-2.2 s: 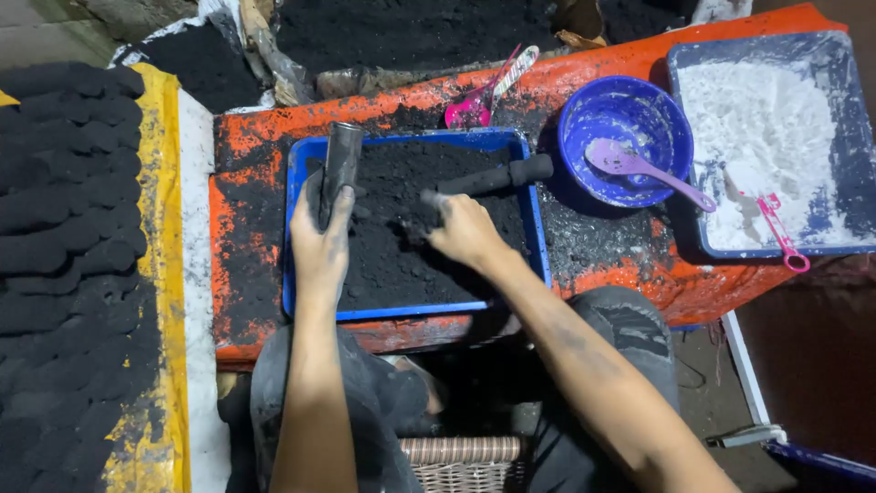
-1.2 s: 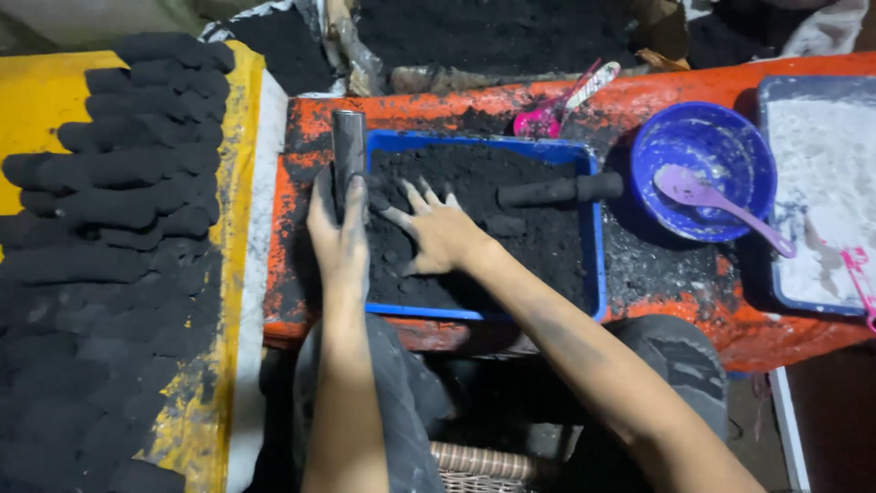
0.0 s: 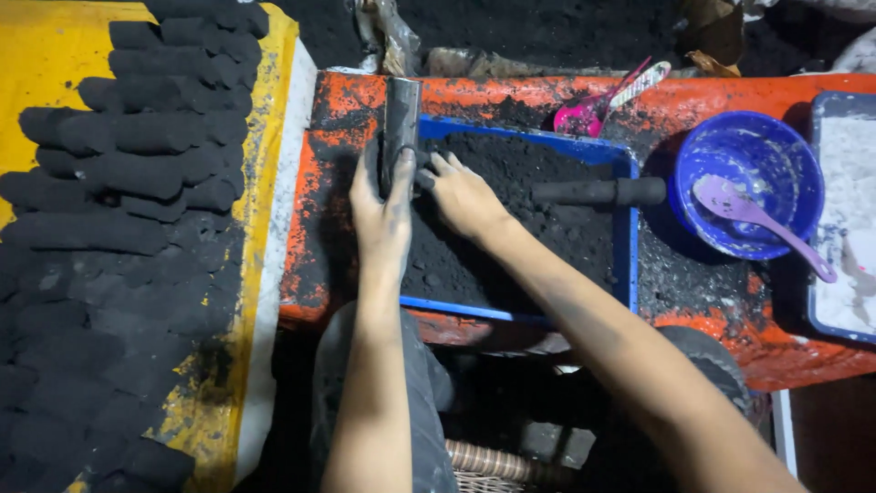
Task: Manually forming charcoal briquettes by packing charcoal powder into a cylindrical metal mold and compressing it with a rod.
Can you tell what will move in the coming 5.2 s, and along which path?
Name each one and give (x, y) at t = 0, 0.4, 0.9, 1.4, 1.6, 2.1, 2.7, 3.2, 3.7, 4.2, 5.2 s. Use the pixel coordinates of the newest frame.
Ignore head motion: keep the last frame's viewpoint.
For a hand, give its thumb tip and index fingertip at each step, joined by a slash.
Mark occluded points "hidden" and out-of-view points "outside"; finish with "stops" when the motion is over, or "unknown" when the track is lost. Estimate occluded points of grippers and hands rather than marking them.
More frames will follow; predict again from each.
cylindrical metal mold: (400, 133) (414, 138) (416, 139) (425, 138) (452, 151) (466, 157) (456, 155) (457, 157) (459, 202) (481, 207) (451, 199)
left hand: (405, 151)/(390, 134) (413, 154)/(410, 147) (420, 155)/(411, 144) (437, 158)/(405, 133) (467, 171)/(434, 138) (483, 175)/(449, 146) (472, 172)/(444, 142) (473, 177)/(441, 144) (474, 219)/(459, 183) (502, 224)/(484, 190) (472, 211)/(465, 188)
right hand: (440, 202)/(422, 177) (521, 228)/(513, 201) (496, 223)/(490, 200) (555, 263)/(569, 212) (541, 289)/(571, 229) (521, 246)/(523, 212) (535, 222)/(539, 192) (502, 253)/(506, 200) (533, 251)/(527, 200) (561, 203)/(565, 201) (533, 228)/(537, 198)

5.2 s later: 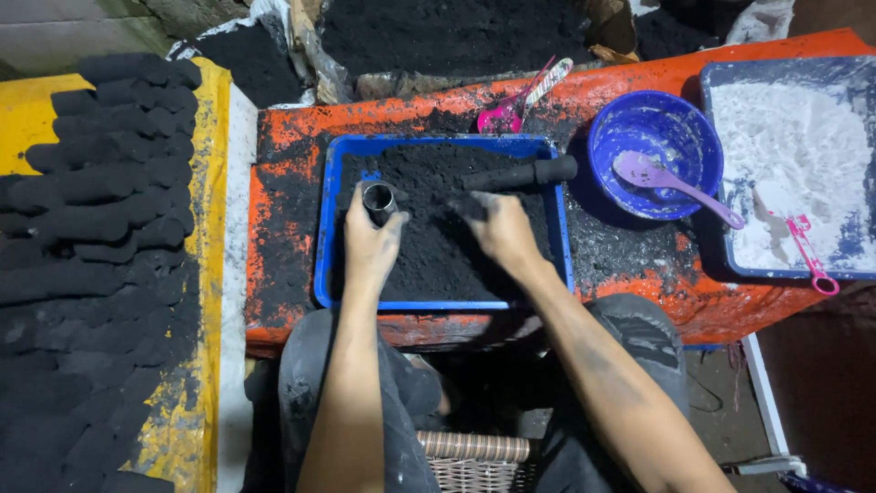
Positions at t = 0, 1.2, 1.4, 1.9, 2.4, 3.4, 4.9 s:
right hand: (466, 221)/(466, 194) (462, 232)/(458, 211) (487, 261)/(482, 195) (472, 226)/(473, 193) (487, 206)/(481, 199) (469, 225)/(467, 205) (460, 256)/(445, 229)

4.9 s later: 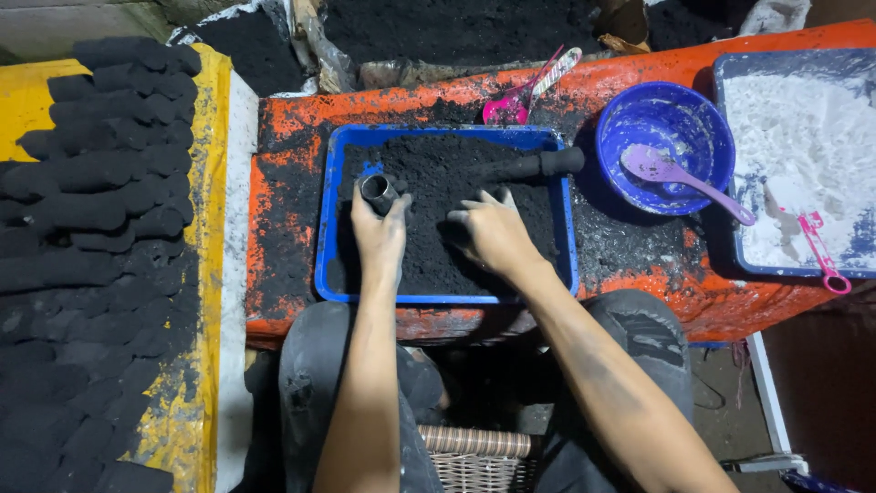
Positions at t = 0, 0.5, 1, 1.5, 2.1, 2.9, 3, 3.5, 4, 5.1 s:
right hand: (463, 249)/(449, 221) (506, 220)/(507, 175) (475, 214)/(471, 187) (487, 201)/(489, 183) (488, 202)/(490, 189) (462, 213)/(463, 195) (470, 212)/(469, 202) (458, 224)/(455, 202) (505, 248)/(500, 223) (529, 277)/(541, 264)

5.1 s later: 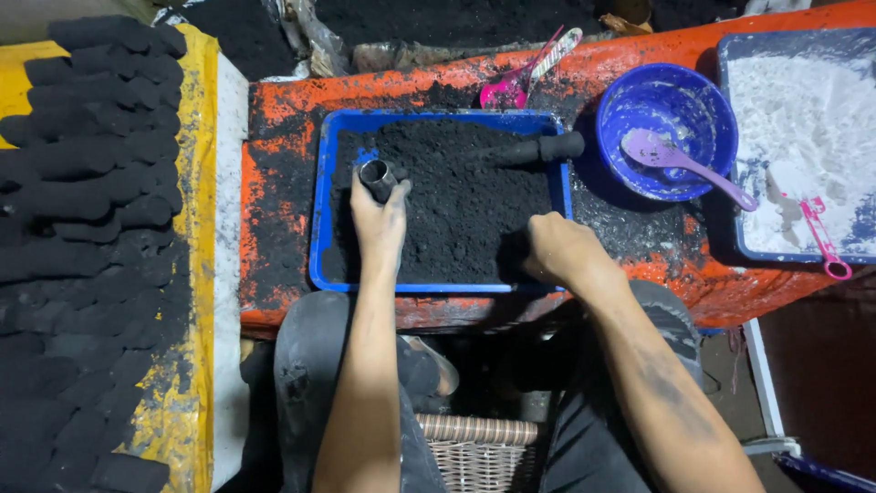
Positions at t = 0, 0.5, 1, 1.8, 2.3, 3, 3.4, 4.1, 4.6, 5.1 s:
right hand: (528, 265)/(539, 251) (501, 214)/(496, 187) (526, 246)/(517, 224) (474, 188)/(476, 170) (477, 195)/(480, 162) (486, 199)/(479, 175) (468, 186)/(471, 180) (478, 188)/(477, 158) (513, 262)/(516, 254) (480, 228)/(483, 209)

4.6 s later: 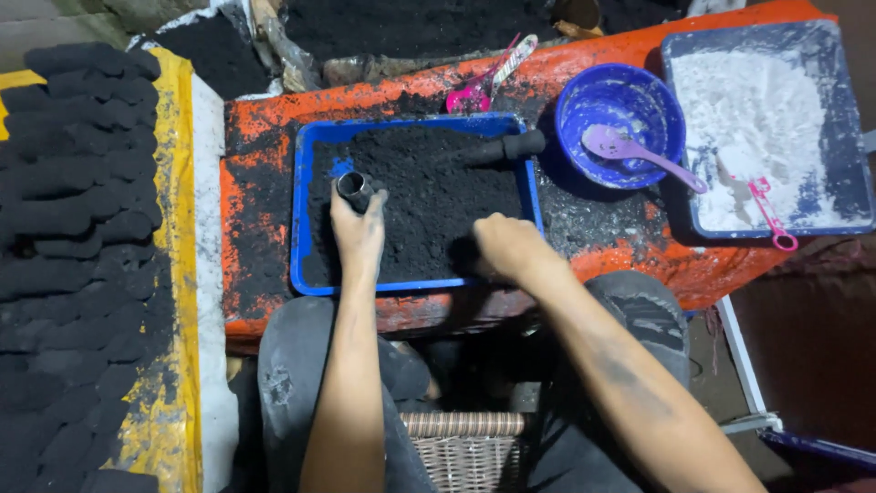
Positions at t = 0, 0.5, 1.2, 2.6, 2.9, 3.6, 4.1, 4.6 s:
right hand: (485, 256)/(487, 249) (449, 224)/(452, 206) (419, 255)/(406, 249) (439, 178)/(440, 163) (438, 181)/(437, 160) (426, 187)/(421, 180) (443, 158)/(438, 158) (433, 152)/(440, 151)

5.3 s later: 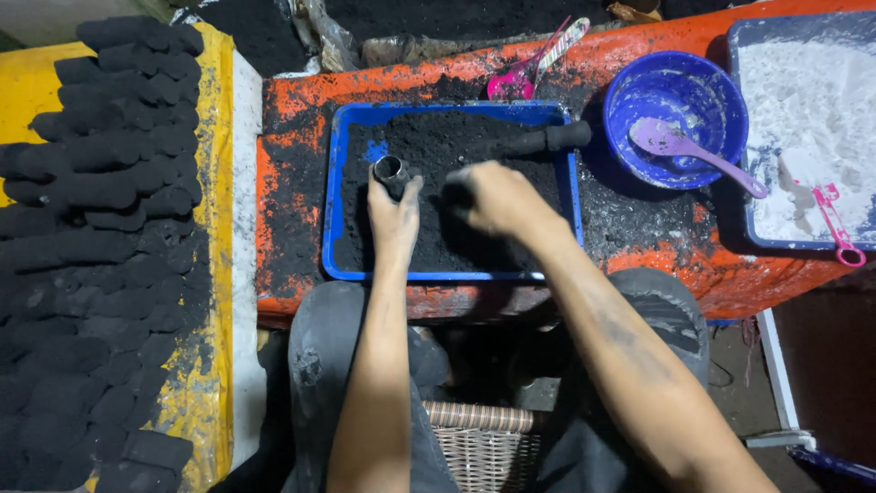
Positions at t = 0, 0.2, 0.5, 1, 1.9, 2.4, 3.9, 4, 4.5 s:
cylindrical metal mold: (391, 175) (390, 176) (390, 174) (416, 174) (410, 173) stops
left hand: (416, 178)/(401, 166) (414, 177)/(397, 165) (415, 177)/(397, 161) (437, 185)/(420, 165) (430, 183)/(415, 166) stops
right hand: (459, 214)/(452, 187) (461, 244)/(454, 225) (458, 239)/(448, 234) (455, 236)/(452, 218) (476, 159)/(475, 146) (464, 190)/(467, 162) (454, 243)/(456, 251) stops

